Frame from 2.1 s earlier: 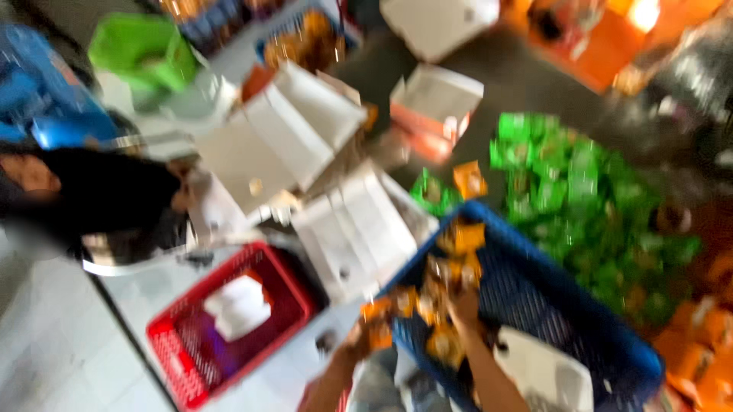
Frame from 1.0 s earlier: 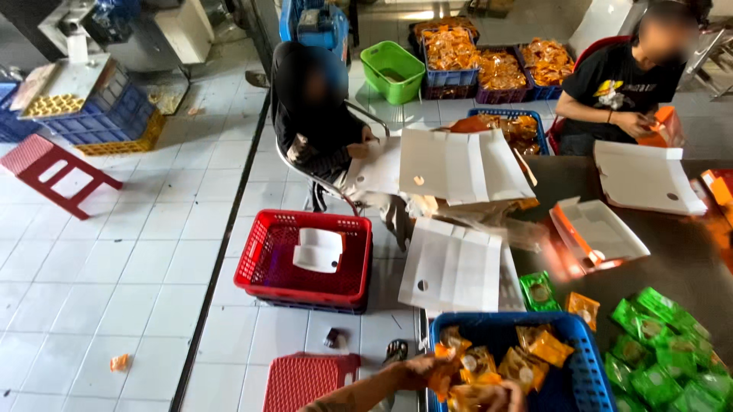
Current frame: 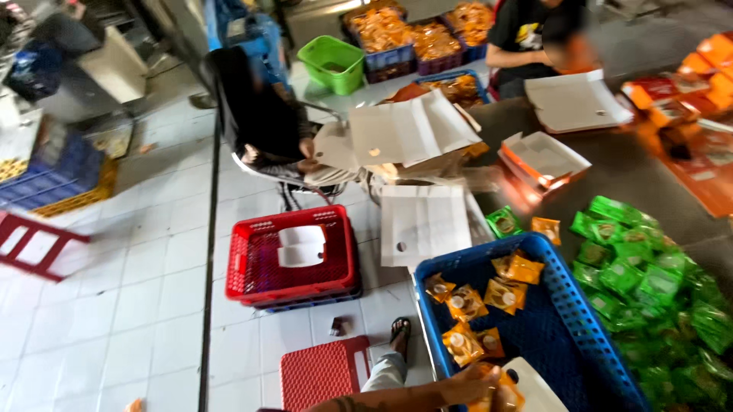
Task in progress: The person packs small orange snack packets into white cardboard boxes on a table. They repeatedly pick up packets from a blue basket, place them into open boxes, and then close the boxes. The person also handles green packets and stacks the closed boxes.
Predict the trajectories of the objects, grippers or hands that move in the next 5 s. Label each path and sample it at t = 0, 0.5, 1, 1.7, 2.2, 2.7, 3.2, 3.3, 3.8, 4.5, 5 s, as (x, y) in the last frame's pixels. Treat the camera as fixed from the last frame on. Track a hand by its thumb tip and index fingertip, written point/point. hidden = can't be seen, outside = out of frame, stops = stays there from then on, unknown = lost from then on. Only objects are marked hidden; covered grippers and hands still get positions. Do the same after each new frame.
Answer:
white and orange Pie Susu box: (529, 387) (529, 387) (529, 387) (535, 406) (532, 411) stops
bunch of orange snack packets: (498, 391) (514, 394) outside (503, 409) stops
orange snack packet: (505, 294) (505, 294) (505, 294) (505, 294) (505, 294) (521, 300) (544, 372) (551, 395) outside (503, 407) outside
orange snack packet: (462, 343) (462, 343) (462, 343) (462, 343) (467, 346) (465, 316) (474, 311) (472, 311) (457, 307) stops
orange snack packet: (489, 342) (489, 342) (489, 342) (489, 342) (489, 342) (489, 342) (489, 342) (489, 342) (489, 334) (484, 354) (502, 398)
left hand: (503, 373)/(496, 368) (510, 389)/(520, 373) (506, 389)/(500, 362) (493, 376)/(491, 353) (474, 346)/(475, 342) (481, 305)/(482, 301) (475, 298)/(476, 296) (462, 302)/(461, 298) (500, 346)/(501, 335) (503, 347)/(498, 342) outside
right hand: (481, 366)/(489, 362) (516, 411)/(516, 403) outside outside (503, 299)/(529, 302) (519, 293)/(527, 301) (549, 371)/(552, 390) (551, 381)/(553, 397) outside (508, 390)/(502, 401) outside

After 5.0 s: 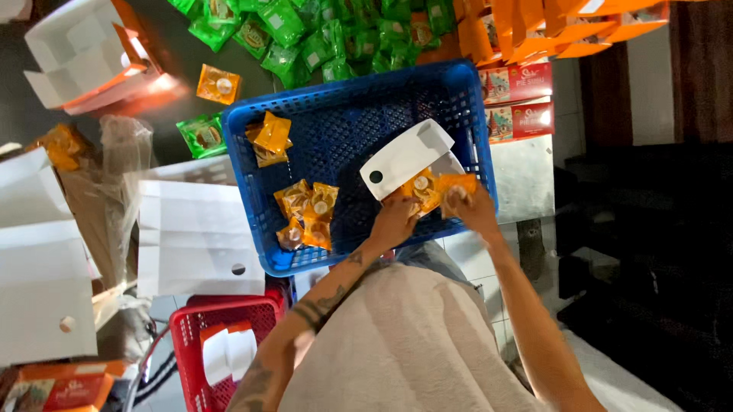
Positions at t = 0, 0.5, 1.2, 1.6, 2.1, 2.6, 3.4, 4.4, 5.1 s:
white and orange Pie Susu box: (415, 169) (407, 166) (411, 170) (401, 159) (402, 159) (438, 165) (541, 98) (537, 105) (537, 105)
flat white box blank: (200, 238) (200, 238) (200, 238) (200, 238) (200, 238) (200, 238) (200, 238) (193, 222) (170, 241)
orange snack packet: (457, 193) (442, 165) (448, 167) hidden hidden hidden hidden hidden hidden
left hand: (422, 215)/(421, 199) (425, 207)/(434, 186) (373, 176)/(363, 153) (372, 192)/(371, 169) (408, 172)/(390, 143) (422, 183)/(414, 151) (386, 195)/(361, 175) (226, 278)/(220, 286) (187, 284)/(187, 288)
right hand: (446, 195)/(460, 185) (433, 170)/(442, 156) (449, 151)/(450, 118) (433, 148)/(430, 124) (431, 161)/(417, 131) (454, 180)/(458, 147) (528, 110)/(576, 84) (411, 195)/(424, 174) (303, 239)/(302, 230)

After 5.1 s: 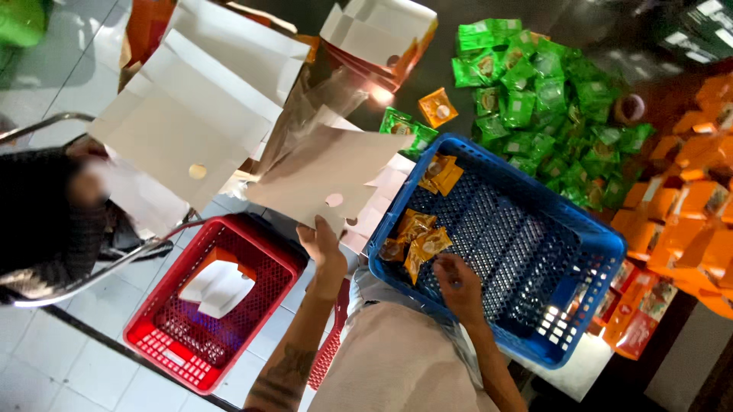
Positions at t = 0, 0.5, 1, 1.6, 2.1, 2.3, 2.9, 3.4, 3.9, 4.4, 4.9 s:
flat white box blank: (324, 177) (343, 171) stops
open white and orange box: (378, 40) (378, 40) (378, 40) (388, 47) (520, 157) (528, 241) (537, 242) (538, 247) (569, 255) (506, 294) (506, 286)
nested white and orange boxes: (373, 63) (373, 63) (373, 63) (391, 67) (544, 142) (537, 227) (549, 213) (560, 215) (593, 221) (555, 229) (555, 229)
left hand: (320, 221)/(313, 223) (357, 193)/(325, 185) (390, 84)/(401, 44) (400, 100)/(393, 87) (463, 154)/(468, 154) (503, 212)/(529, 204) (553, 225)/(560, 224) (544, 224)/(557, 229) (567, 231)/(576, 236) (530, 275)/(535, 268) (430, 258)/(416, 239)
right hand: (439, 268)/(441, 261) (470, 304)/(473, 299) (491, 369)/(495, 375) (494, 367)/(496, 366) (542, 336)/(544, 331) (557, 321)/(557, 317) (566, 289)/(567, 285) (563, 281)/(580, 273) (567, 294)/(607, 285) (532, 307)/(539, 298) (491, 281)/(491, 270)

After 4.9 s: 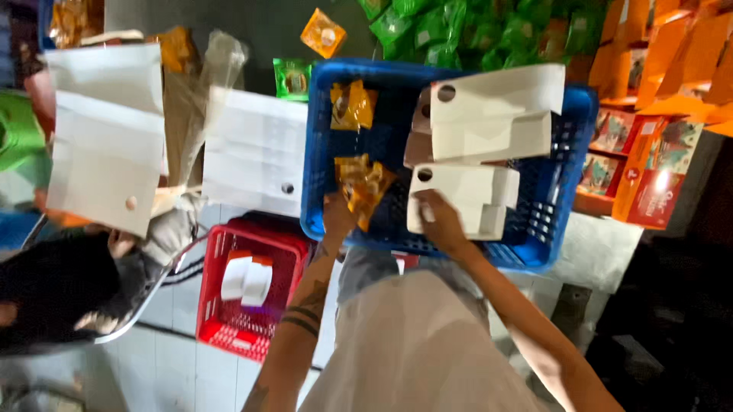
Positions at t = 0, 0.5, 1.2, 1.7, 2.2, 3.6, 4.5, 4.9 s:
orange snack packet: (361, 206) (343, 215) (281, 198) (281, 184) (368, 195) (425, 213) stops
orange snack packet: (376, 180) (376, 180) (354, 175) (354, 151) (404, 182) hidden hidden hidden
small bunch of orange snack packets: (350, 172) (350, 172) (350, 172) (350, 172) (350, 172) (350, 172) (300, 177) (300, 180)
left hand: (369, 202)/(351, 188) (340, 210)/(342, 194) (245, 183)/(294, 182) (244, 176)/(297, 169) (355, 177)/(395, 181) (350, 202)/(338, 181) (294, 162)/(304, 163) (292, 170)/(294, 158)
right hand: (422, 206)/(416, 194) (348, 209)/(338, 205) (350, 156)/(357, 158) (359, 142)/(359, 143) (420, 186)/(432, 182) (381, 201)/(384, 188) (312, 131)/(318, 120) (352, 109)/(359, 110)

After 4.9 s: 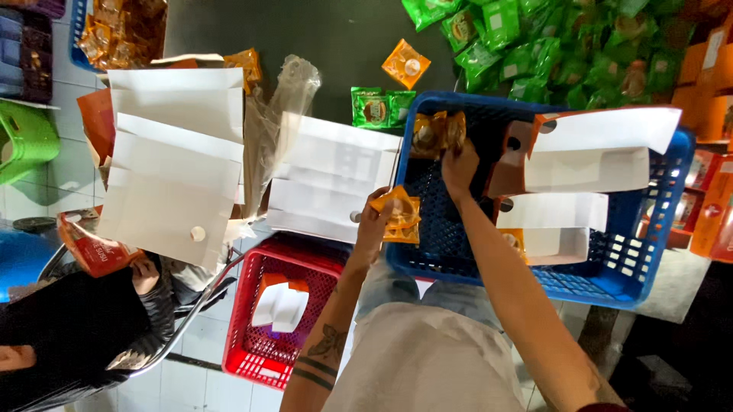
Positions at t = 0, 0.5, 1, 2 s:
small bunch of orange snack packets: (397, 215) (466, 208) (544, 236) (517, 249)
orange snack packet: (455, 133) (497, 189) (537, 221) (532, 248)
left hand: (396, 206)/(390, 191) (462, 198)/(460, 189) (540, 229)/(538, 218) (530, 262)/(499, 226)
right hand: (450, 143)/(455, 143) (522, 211)/(530, 192) (577, 235)/(565, 218) (538, 256)/(544, 246)

